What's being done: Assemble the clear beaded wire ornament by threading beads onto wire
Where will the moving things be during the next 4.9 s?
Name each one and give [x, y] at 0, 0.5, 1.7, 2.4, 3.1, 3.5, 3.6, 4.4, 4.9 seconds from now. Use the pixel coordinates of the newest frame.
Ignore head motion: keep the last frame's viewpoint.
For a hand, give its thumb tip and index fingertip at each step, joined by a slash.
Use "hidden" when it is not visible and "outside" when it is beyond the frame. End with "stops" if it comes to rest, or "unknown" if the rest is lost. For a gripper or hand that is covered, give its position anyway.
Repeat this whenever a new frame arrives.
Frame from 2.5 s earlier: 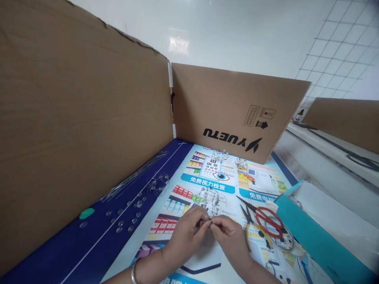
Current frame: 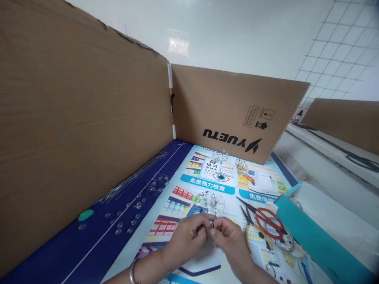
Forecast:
left hand: [202, 229]/[211, 232] [204, 227]/[213, 229] [203, 226]/[206, 224] [202, 218]/[201, 215] [206, 226]/[207, 215] [211, 233]/[211, 220] [211, 232]/[209, 218] [206, 226]/[205, 218] [204, 229]/[205, 221]
right hand: [211, 229]/[215, 235] [214, 229]/[216, 232] [211, 230]/[214, 234] [221, 255]/[222, 254] [216, 226]/[207, 220] [214, 226]/[207, 217] [212, 229]/[205, 219] [215, 227]/[209, 228] [214, 227]/[212, 235]

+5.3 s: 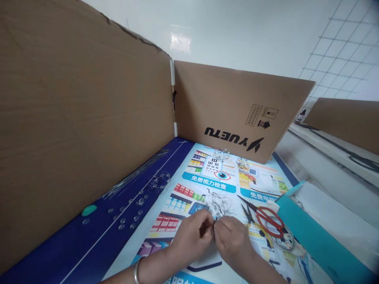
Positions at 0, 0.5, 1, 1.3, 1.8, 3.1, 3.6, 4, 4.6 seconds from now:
left hand: [206, 229]/[211, 229] [208, 227]/[211, 230] [204, 224]/[207, 228] [204, 223]/[206, 227] [205, 224]/[207, 226] [205, 218]/[209, 223] [202, 210]/[206, 214] [203, 214]/[208, 216] [209, 221]/[214, 217]
right hand: [219, 227]/[216, 236] [218, 226]/[216, 234] [218, 230]/[211, 228] [219, 230]/[210, 227] [217, 229]/[209, 229] [224, 221]/[217, 225] [223, 222]/[226, 232] [215, 232]/[219, 240] [217, 225]/[216, 230]

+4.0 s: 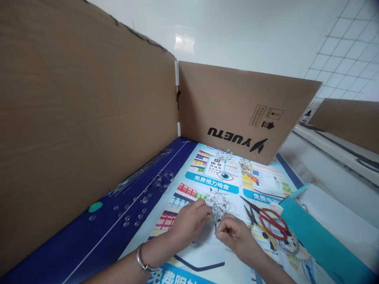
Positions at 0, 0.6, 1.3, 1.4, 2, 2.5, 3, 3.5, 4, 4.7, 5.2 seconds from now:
left hand: [206, 214]/[211, 216] [212, 221]/[216, 217] stops
right hand: [218, 232]/[222, 240] [220, 226]/[219, 231] [218, 231]/[216, 237] [218, 231]/[216, 237] [217, 234]/[216, 241] [217, 237]/[214, 245] [212, 249]/[209, 257] [214, 243]/[211, 248] [215, 243]/[211, 244] [216, 235]/[214, 240] [216, 236]/[213, 240]

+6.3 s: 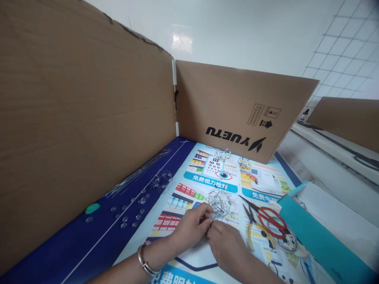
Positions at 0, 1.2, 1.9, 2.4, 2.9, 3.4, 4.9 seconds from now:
clear beaded wire ornament: [221, 204] [221, 205] [220, 204] [220, 203] [220, 205] [221, 205] [200, 190]
left hand: [210, 220]/[214, 215] [211, 220]/[214, 214] [211, 218]/[213, 212] [210, 218]/[213, 212] [210, 217]/[210, 210] [211, 217]/[210, 209] [191, 191]/[189, 188]
right hand: [212, 238]/[207, 238] [212, 239]/[208, 238] [263, 222]/[259, 225] [271, 225]/[272, 229] [280, 221]/[281, 225] [277, 253]/[279, 259] [236, 225]/[229, 230]

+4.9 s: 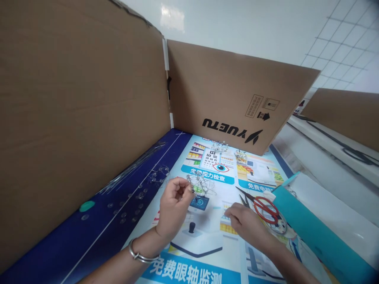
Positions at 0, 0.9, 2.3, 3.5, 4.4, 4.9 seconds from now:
clear beaded wire ornament: [200, 185] [201, 187] [217, 204] [214, 205] [212, 205] [214, 202]
short dark wire piece: hidden [227, 193] [234, 202] [217, 221] hidden hidden
left hand: [191, 186]/[189, 183] [195, 193]/[191, 187] [206, 216]/[208, 219] [212, 228]/[215, 213] [216, 242]/[212, 250] [204, 214]/[208, 210]
right hand: [234, 215]/[227, 220] [234, 194]/[231, 194] [232, 198]/[229, 201] [219, 225]/[217, 208] [220, 242]/[220, 251] [219, 230]/[212, 231]

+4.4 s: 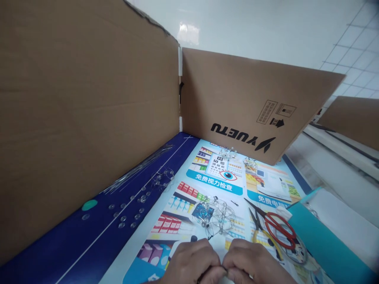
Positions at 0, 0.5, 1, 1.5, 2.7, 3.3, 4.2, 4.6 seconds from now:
clear beaded wire ornament: [217, 219] [220, 216] [222, 219] [220, 219] [222, 223] [224, 219] [229, 218] [228, 219]
short dark wire piece: hidden hidden [212, 243] [211, 246] [213, 247] [218, 237] hidden hidden
left hand: [221, 267]/[216, 277] [209, 228]/[213, 225] [208, 229]/[213, 225] [207, 229]/[208, 216] [205, 226]/[212, 228] [211, 238]/[218, 240] stops
right hand: [226, 267]/[225, 280] [225, 251]/[216, 251] [221, 251]/[214, 254] [220, 252]/[214, 256] [222, 254]/[214, 257] [224, 247]/[220, 252] [217, 260]/[214, 263] [215, 265]/[211, 267]

